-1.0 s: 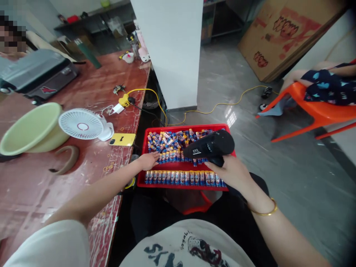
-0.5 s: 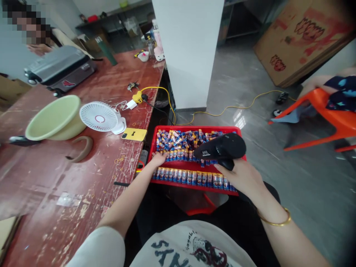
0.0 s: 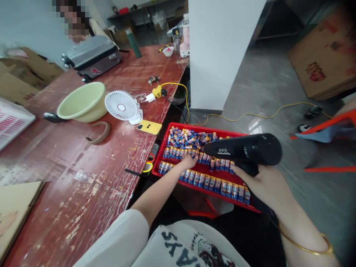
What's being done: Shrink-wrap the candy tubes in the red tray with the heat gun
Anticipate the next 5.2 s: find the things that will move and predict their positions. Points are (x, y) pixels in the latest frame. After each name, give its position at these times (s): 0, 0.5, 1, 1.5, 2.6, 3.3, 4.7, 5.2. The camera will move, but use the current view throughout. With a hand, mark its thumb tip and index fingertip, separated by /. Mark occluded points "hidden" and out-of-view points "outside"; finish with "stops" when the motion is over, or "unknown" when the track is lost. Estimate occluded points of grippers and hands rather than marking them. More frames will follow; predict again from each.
black heat gun: (248, 151) (250, 156) (273, 169) (221, 143) (208, 143) (268, 166) (266, 172) (243, 163)
right hand: (233, 166)/(240, 168) (237, 171)/(243, 174) (257, 186)/(275, 208) (215, 157)/(222, 156) (203, 159)/(209, 154) (248, 180)/(259, 194) (248, 185)/(260, 201) (231, 178)/(237, 182)

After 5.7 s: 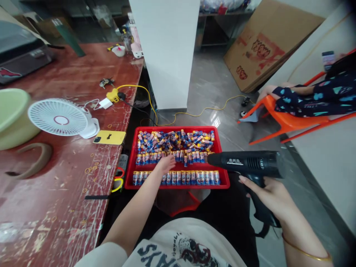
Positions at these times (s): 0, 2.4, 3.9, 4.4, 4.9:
black heat gun: (250, 164) (272, 159) hidden hidden (256, 152)
left hand: (175, 155)/(175, 156) (193, 161)/(188, 155) (201, 161)/(216, 162) (195, 152)/(201, 145) (162, 136)/(159, 130)
right hand: (241, 177)/(246, 183) (256, 171)/(263, 183) unknown

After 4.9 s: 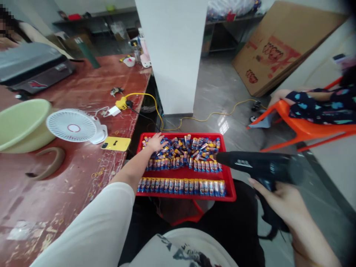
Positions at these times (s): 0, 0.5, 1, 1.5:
black heat gun: (265, 167) (253, 166) (291, 185) (309, 187)
left hand: (166, 143)/(164, 137) (179, 150)/(179, 146) unknown
right hand: (249, 183)/(261, 196) (242, 180)/(251, 183) (274, 196)/(290, 214) (286, 199)/(301, 218)

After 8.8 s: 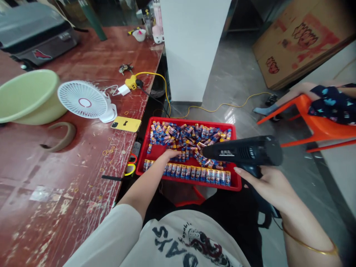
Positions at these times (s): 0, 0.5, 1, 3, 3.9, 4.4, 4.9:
black heat gun: (248, 152) (277, 161) (234, 151) (256, 167) (193, 134) (291, 173) (269, 174)
right hand: (237, 169)/(240, 174) (260, 177)/(267, 187) (227, 171)/(234, 174) (241, 181)/(256, 196) (186, 150)/(192, 147) (267, 183)/(283, 200) unknown

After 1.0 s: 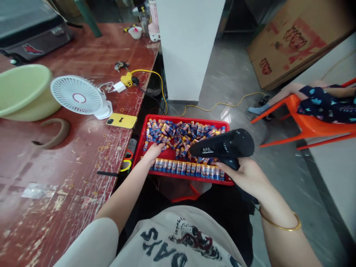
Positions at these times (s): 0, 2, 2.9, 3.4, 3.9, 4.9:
black heat gun: (226, 146) (246, 160) (187, 130) (277, 165) (257, 166) (220, 168)
left hand: (165, 143)/(164, 143) (157, 152)/(152, 146) (146, 181)/(144, 176) (151, 177)/(148, 173) (158, 180)/(156, 176) (161, 167)/(146, 162)
right hand: (219, 164)/(226, 167) (232, 174)/(246, 188) (180, 145)/(187, 143) (255, 175)/(270, 191) unknown

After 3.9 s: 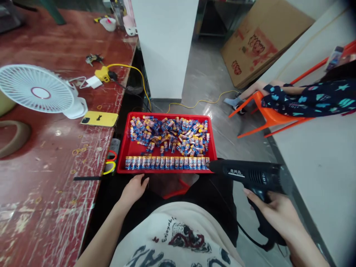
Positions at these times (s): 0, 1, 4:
black heat gun: (234, 150) (204, 156) (235, 158)
left hand: (147, 178)/(143, 175) (148, 166)/(131, 162) (167, 176)/(169, 162)

